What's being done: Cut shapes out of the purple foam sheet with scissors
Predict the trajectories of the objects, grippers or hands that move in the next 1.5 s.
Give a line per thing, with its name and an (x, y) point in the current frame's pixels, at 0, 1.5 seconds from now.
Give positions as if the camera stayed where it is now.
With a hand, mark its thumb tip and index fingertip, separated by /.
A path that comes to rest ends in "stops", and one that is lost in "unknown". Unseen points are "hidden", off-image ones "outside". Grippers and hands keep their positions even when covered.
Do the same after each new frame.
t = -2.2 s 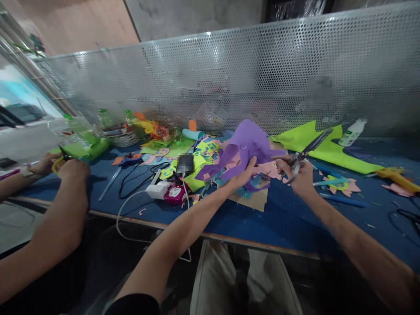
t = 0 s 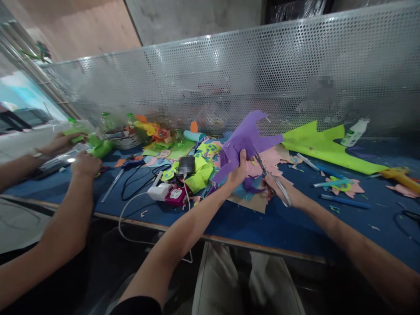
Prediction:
metal scissors: (266, 174) (270, 165)
right hand: (266, 177)/(264, 189) (272, 169)/(272, 184)

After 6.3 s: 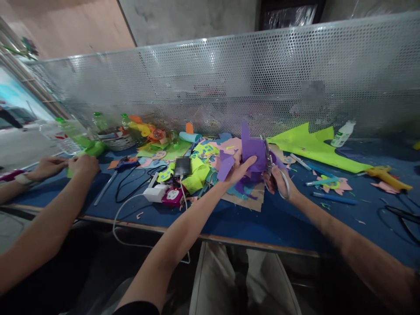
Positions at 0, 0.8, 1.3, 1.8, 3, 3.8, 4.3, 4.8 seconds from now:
metal scissors: (270, 162) (266, 168) (263, 171) (265, 170) (267, 170) (266, 164) (267, 168) (271, 160)
large purple foam sheet: (249, 156) (240, 158) (243, 160) hidden (242, 164) (243, 164) (240, 165) (240, 167)
left hand: (255, 157)/(254, 152) (240, 144)/(239, 145) (250, 150)/(247, 150) unknown

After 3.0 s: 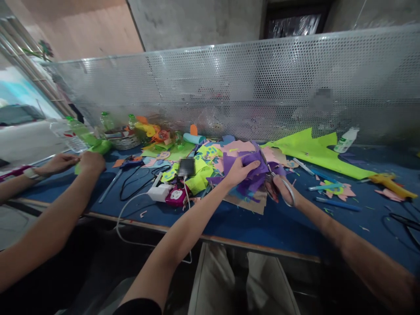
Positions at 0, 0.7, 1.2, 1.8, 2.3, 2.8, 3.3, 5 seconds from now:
metal scissors: (271, 173) (269, 167) (271, 171) (275, 164) (289, 162) (302, 158) (279, 181) (278, 169)
large purple foam sheet: (245, 166) (247, 167) (243, 168) (243, 170) (226, 149) (221, 151) stops
small purple foam piece: hidden hidden hidden (253, 165) (204, 141) (254, 159) (254, 158) (265, 175)
left hand: (261, 162)/(259, 166) (258, 160)/(256, 154) (263, 166)/(263, 165) (261, 167)/(261, 167) (209, 142)/(205, 138) (257, 156)/(258, 157) (261, 160)/(257, 158) (269, 182)/(265, 182)
right hand: (274, 177)/(270, 191) (274, 173)/(269, 186) (281, 175)/(268, 186) (277, 169)/(275, 184) (283, 161)/(278, 170) (289, 162)/(290, 170) (272, 189)/(273, 160) (270, 176)/(271, 172)

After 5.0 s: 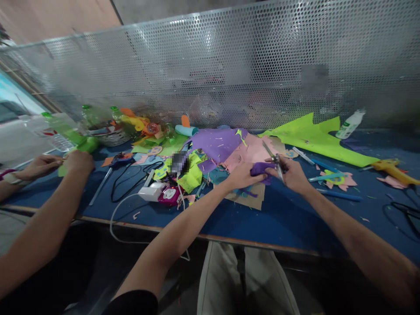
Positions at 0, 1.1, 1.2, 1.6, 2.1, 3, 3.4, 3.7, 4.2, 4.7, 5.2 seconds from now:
metal scissors: (276, 162) hidden hidden (300, 157) (292, 159) (270, 169) (268, 170) stops
small purple foam piece: (262, 169) (260, 169) (260, 170) (258, 166) (259, 160) (247, 153) stops
left hand: (266, 176)/(262, 176) (257, 174)/(269, 165) (257, 174)/(268, 166) (261, 170)/(257, 168) (261, 161)/(259, 165) (254, 153)/(252, 155) (254, 153)/(253, 159) (254, 152)/(254, 158) (256, 153)/(256, 161) stops

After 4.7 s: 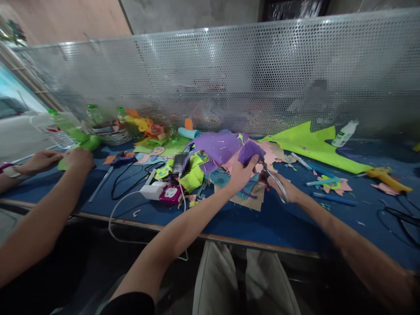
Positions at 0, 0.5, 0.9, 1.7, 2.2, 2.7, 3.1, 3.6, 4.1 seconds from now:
small purple foam piece: (250, 153) (250, 153) (247, 155) (249, 157) (248, 156) (249, 155) (246, 157) (249, 158) (251, 162)
left hand: (259, 156)/(258, 162) (260, 155)/(259, 164) (257, 154)/(257, 167) (260, 160)/(257, 171) (258, 155)/(253, 155) (259, 157)/(253, 159) (256, 155)/(253, 156) (259, 158)/(257, 161) (263, 161)/(258, 167)

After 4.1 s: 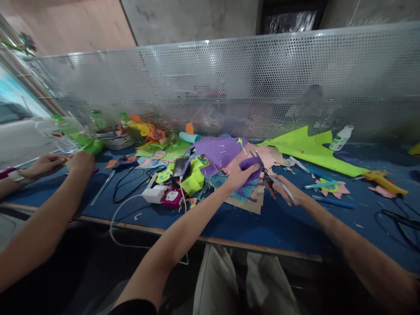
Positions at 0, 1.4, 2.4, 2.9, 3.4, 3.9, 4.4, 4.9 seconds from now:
metal scissors: (267, 176) (267, 175) (273, 166) (264, 170) (262, 173) (262, 175) (267, 174) (270, 175)
small purple foam piece: (250, 165) (252, 168) (258, 160) (248, 161) (244, 160) (244, 159) (246, 156) (247, 157)
left hand: (261, 165)/(257, 171) (260, 163)/(260, 166) (267, 169)/(261, 162) (255, 162)/(257, 170) (252, 161)/(252, 172) (251, 161)/(254, 172) (254, 160)/(252, 170) (257, 160)/(256, 170)
right hand: (273, 184)/(269, 190) (273, 186)/(265, 188) (276, 173)/(272, 181) (263, 181)/(263, 187) (263, 184)/(261, 191) (264, 187)/(262, 191) (266, 185)/(269, 187) (270, 182)/(269, 185)

